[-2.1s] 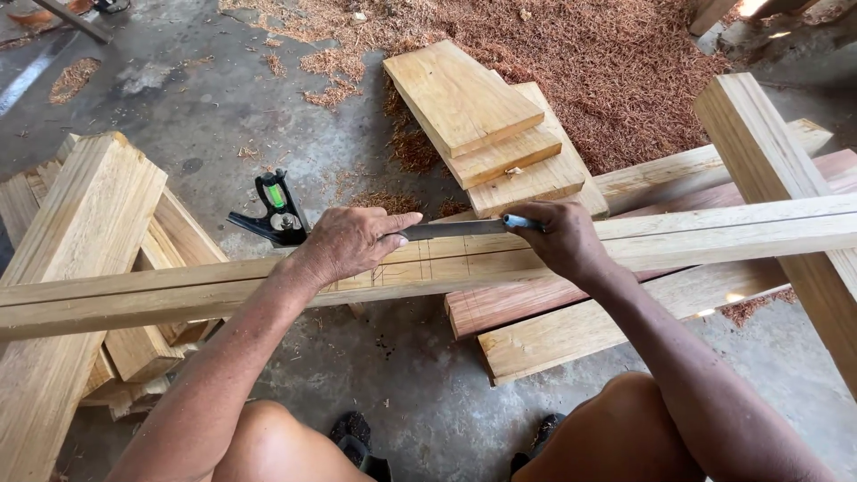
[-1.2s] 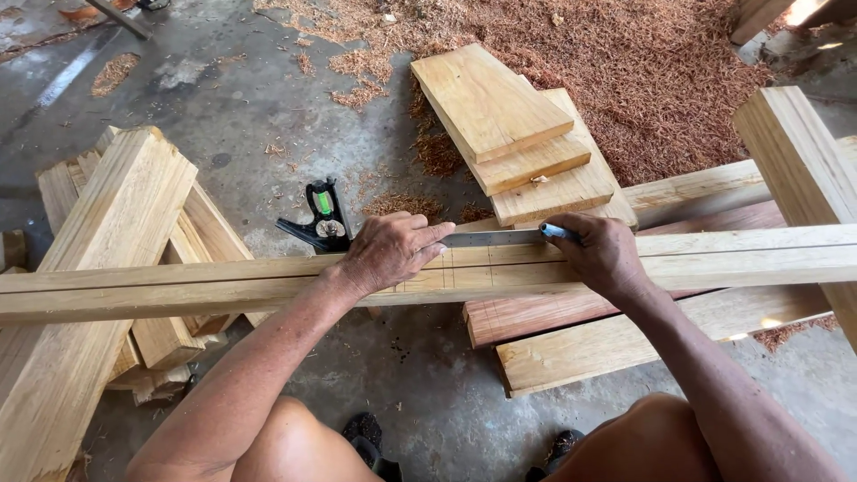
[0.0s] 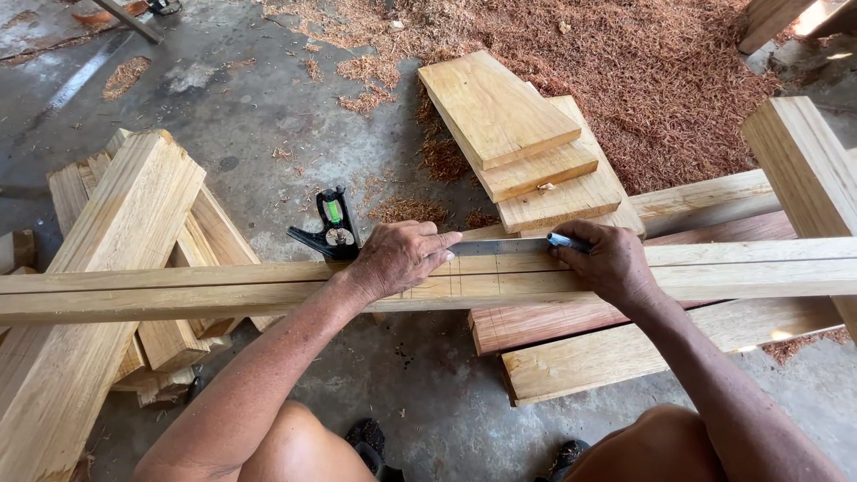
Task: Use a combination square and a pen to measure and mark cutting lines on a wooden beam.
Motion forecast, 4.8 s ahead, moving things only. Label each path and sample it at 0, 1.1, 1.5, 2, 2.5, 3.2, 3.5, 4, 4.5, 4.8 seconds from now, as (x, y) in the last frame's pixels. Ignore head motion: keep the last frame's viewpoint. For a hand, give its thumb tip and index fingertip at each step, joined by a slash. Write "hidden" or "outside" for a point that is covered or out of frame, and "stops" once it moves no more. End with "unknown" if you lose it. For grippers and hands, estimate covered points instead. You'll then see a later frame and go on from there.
blue-capped pen: (566, 242) (655, 227) (608, 245) (603, 247) (604, 246) (608, 247) (597, 248) stops
right hand: (557, 252)/(555, 234) (639, 205)/(600, 232) (570, 250)/(574, 244) (565, 254)/(569, 248) (567, 253)/(570, 247) (560, 250)/(567, 245) (556, 252)/(560, 245) stops

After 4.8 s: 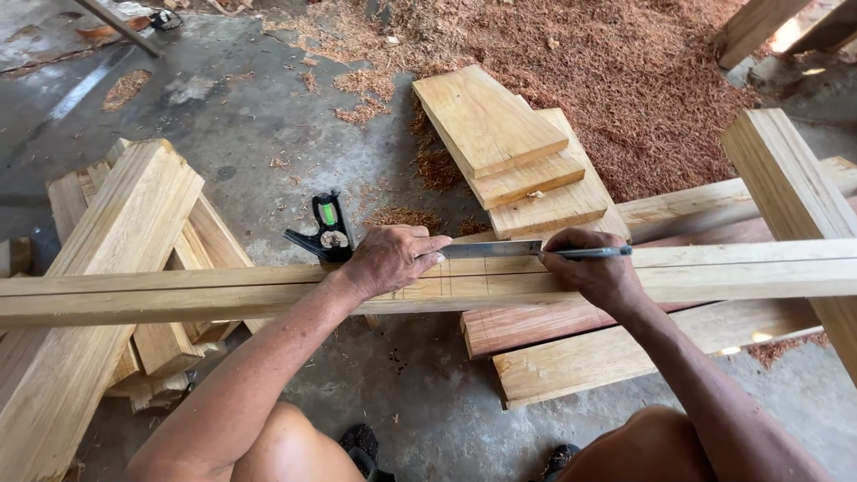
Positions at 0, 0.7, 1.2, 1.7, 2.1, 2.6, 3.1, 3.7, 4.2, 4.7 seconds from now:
combination square with black head and steel blade: (445, 250) (446, 253) (448, 252) (450, 254) (469, 251) (360, 247) (419, 236) (441, 241) (469, 237) (475, 245)
blue-capped pen: (584, 253) (551, 260) (548, 258) (551, 261) (570, 269) (455, 236) (534, 233) (518, 350) (528, 340) (524, 335)
left hand: (441, 258)/(446, 241) (442, 260)/(448, 244) (444, 260)/(450, 244) (446, 261)/(453, 244) (460, 261)/(469, 245) (388, 255)/(398, 235) (419, 244)/(424, 229) (441, 220)/(433, 226) (450, 337)/(462, 258) (444, 349)/(475, 301)
right hand: (546, 257)/(549, 250) (514, 264)/(516, 255) (514, 266)/(516, 256) (516, 267)/(518, 258) (527, 272)/(534, 265) (440, 256)/(442, 246) (499, 234)/(504, 231) (490, 342)/(468, 340) (497, 332)/(478, 322) (495, 331)/(481, 315)

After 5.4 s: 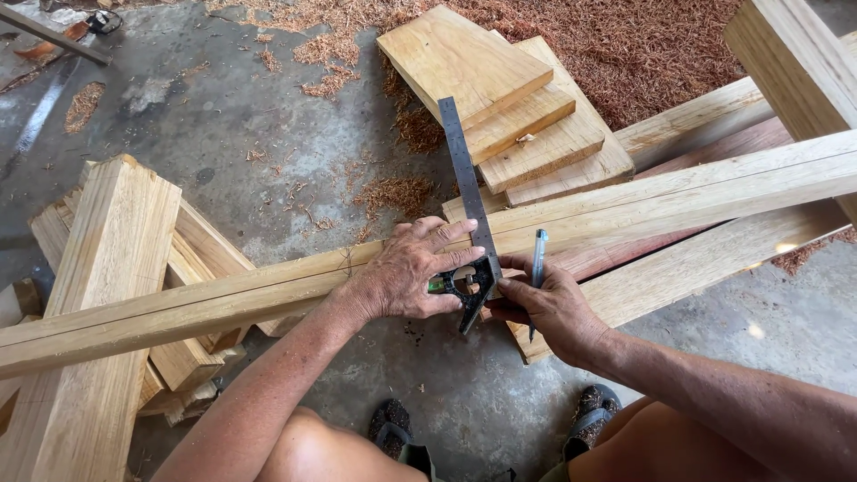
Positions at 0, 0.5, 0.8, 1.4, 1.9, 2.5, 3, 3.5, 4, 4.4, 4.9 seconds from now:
combination square with black head and steel blade: (469, 194) (470, 198) (468, 200) (468, 196) (468, 196) (483, 195) (503, 193) stops
blue-capped pen: (537, 277) (566, 222) (524, 223) (550, 272) (528, 225) (559, 266) (560, 256) (561, 257) (561, 246) (573, 207) (578, 251)
left hand: (455, 308)/(479, 253) (456, 304)/(478, 255) (454, 305)/(475, 256) (457, 304)/(476, 254) (452, 301)/(473, 253) (469, 298)/(492, 251) (494, 297)/(511, 249) (489, 302)/(511, 249) (493, 300)/(511, 251) stops
right hand: (506, 280)/(492, 266) (526, 220)/(530, 227) (502, 228)/(500, 216) (528, 287)/(521, 276) (508, 233)/(500, 221) (538, 269)/(534, 279) (533, 262)/(523, 267) (535, 262)/(522, 265) (543, 253)/(542, 268) (546, 211)/(542, 201) (556, 261)/(545, 249)

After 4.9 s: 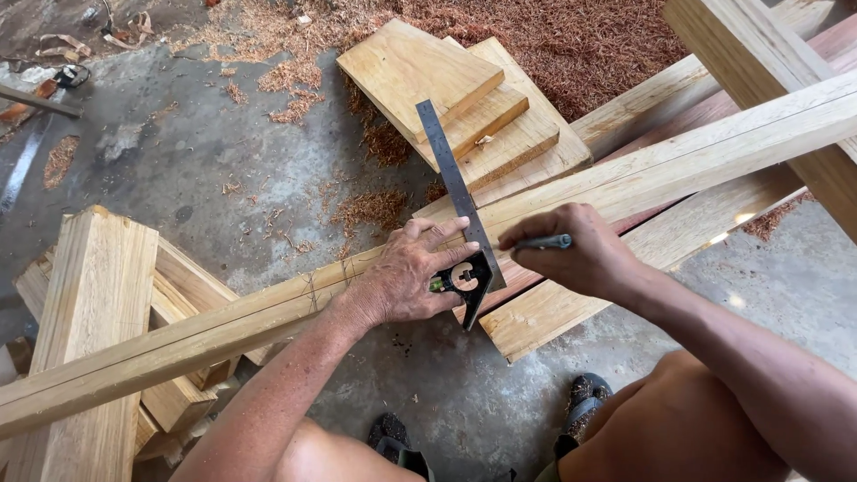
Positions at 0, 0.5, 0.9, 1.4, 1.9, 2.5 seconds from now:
blue-capped pen: (536, 244) (519, 218) (532, 248) (528, 257) (529, 256) (558, 188)
right hand: (514, 256)/(504, 245) (500, 229)/(490, 216) (510, 256)/(507, 267) (504, 258)/(498, 267) (506, 258)/(500, 267) (523, 193)/(518, 196)

